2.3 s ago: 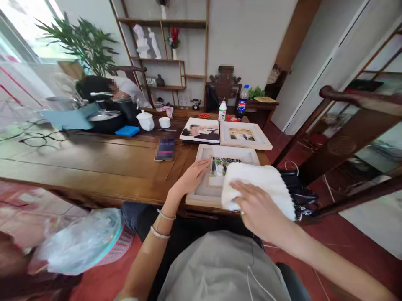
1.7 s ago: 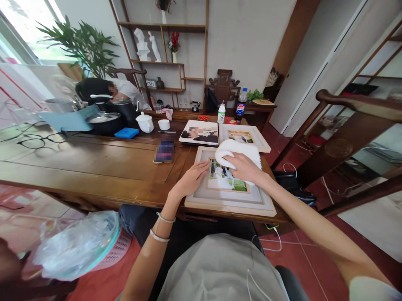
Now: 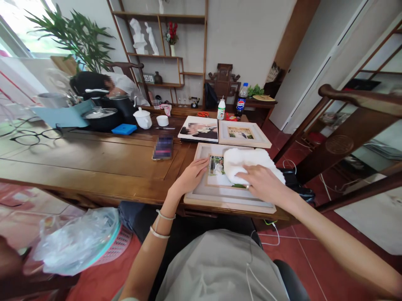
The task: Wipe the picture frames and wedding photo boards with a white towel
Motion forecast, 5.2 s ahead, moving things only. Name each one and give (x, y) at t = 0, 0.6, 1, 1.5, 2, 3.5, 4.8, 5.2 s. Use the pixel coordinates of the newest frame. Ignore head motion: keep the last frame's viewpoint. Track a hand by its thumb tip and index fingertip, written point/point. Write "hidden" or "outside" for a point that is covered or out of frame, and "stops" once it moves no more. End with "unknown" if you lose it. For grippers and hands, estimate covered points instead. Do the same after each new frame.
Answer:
white towel: (251, 166) (251, 152) (246, 163) (247, 176) (242, 163) (226, 183) (271, 180) (266, 171)
right hand: (251, 182)/(238, 178) (247, 165)/(236, 157) (239, 177)/(227, 172) (242, 195)/(227, 185) (235, 176)/(224, 169) (205, 203)/(201, 195) (261, 195)/(251, 196) (252, 175)/(247, 174)

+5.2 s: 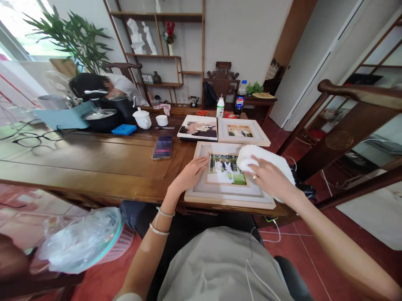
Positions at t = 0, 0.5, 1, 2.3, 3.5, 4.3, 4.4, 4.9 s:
white towel: (265, 167) (242, 151) (228, 149) (230, 183) (236, 193) (255, 157) (259, 170) (251, 155)
right hand: (251, 172)/(247, 171) (225, 154)/(225, 155) (216, 153)/(216, 155) (224, 204)/(213, 202) (239, 217)/(226, 220) (251, 171)/(239, 168) (254, 187)/(240, 182) (247, 169)/(235, 159)

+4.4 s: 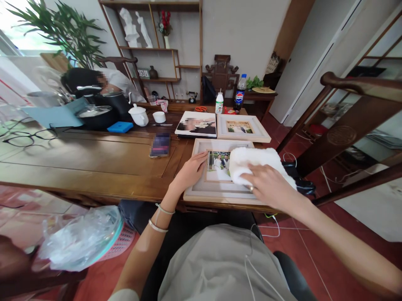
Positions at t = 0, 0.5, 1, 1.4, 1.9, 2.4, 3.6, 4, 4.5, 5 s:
white towel: (259, 168) (251, 152) (254, 181) (226, 181) (268, 183) (253, 146) (240, 142) (244, 182) (239, 144) (238, 177)
right hand: (254, 185)/(240, 180) (247, 166)/(234, 157) (248, 203)/(231, 196) (209, 204)/(202, 195) (260, 205)/(246, 200) (249, 157)/(242, 153) (239, 157)/(226, 150) (251, 204)/(229, 195) (241, 158)/(230, 151) (248, 199)/(229, 189)

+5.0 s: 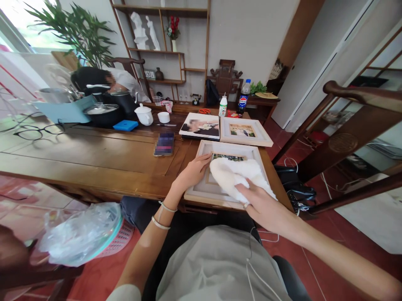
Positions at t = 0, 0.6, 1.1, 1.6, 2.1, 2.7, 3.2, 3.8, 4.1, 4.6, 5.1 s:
white towel: (241, 178) (234, 149) (241, 181) (245, 183) (267, 136) (232, 144) (263, 166) (250, 145) (247, 157) (248, 168) (245, 166)
right hand: (250, 200)/(232, 190) (234, 164)/(219, 159) (232, 201)/(218, 191) (231, 205)/(221, 198) (274, 142)/(262, 134) (236, 155)/(220, 155) (263, 179)/(245, 176) (249, 160)/(236, 149) (246, 170)/(231, 164) (249, 186)/(232, 174) (248, 183)/(229, 173)

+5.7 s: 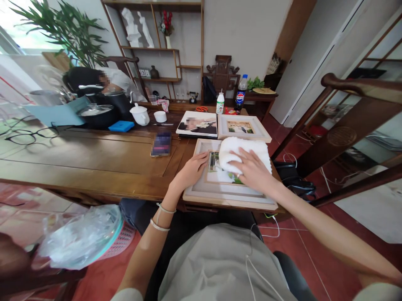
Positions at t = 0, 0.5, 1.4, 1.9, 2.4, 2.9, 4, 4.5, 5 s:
white towel: (244, 156) (243, 171) (230, 179) (257, 183) (256, 146) (251, 190) (229, 183) (270, 188) (228, 125)
right hand: (241, 173)/(227, 164) (240, 191)/(222, 188) (215, 199)/(208, 192) (246, 205)/(234, 198) (251, 158)/(243, 154) (244, 211)/(228, 204) (216, 208)/(205, 200) (262, 201)/(250, 202) (225, 138)/(211, 135)

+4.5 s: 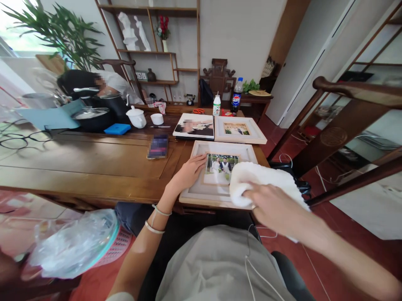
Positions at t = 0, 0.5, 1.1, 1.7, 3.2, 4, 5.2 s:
white towel: (265, 188) (223, 127) (249, 145) (244, 181) (242, 154) (243, 144) (231, 163)
right hand: (257, 200)/(246, 202) (220, 140)/(207, 137) (247, 154)/(236, 155) (245, 201)/(223, 192) (239, 168)/(225, 163) (240, 158)/(227, 149) (228, 180)/(213, 174)

